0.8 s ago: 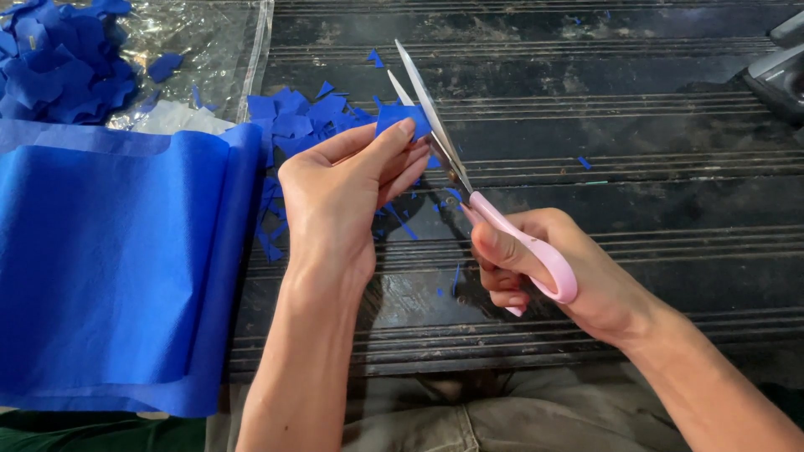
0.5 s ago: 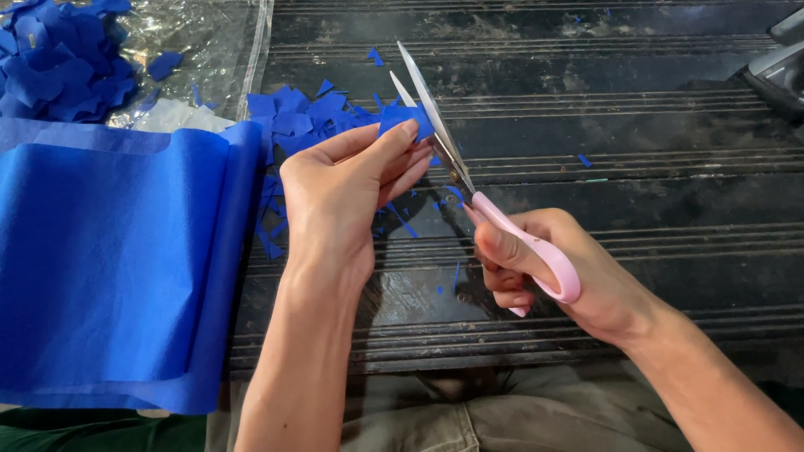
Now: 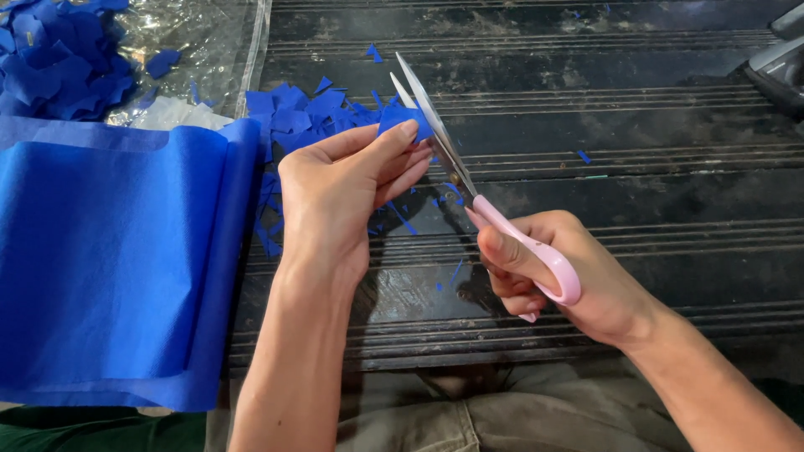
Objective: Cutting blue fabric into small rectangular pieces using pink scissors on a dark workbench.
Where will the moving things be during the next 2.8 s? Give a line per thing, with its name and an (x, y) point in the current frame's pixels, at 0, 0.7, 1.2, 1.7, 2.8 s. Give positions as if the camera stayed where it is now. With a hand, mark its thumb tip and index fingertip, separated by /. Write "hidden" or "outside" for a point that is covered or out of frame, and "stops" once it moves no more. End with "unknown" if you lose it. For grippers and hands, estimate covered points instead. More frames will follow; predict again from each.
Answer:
pink-handled scissors: (472, 195) (521, 129) (473, 149) (490, 134) (543, 120)
small blue fabric piece: (403, 122) (339, 128) (318, 144) hidden hidden
left hand: (418, 124)/(409, 134) (341, 130)/(334, 124) (307, 145)/(311, 145) (302, 141)/(306, 136) (310, 148)/(315, 133)
right hand: (477, 236)/(517, 268) (489, 185)/(512, 208) (483, 222)/(511, 191) (519, 194)/(498, 187) (554, 167)/(544, 167)

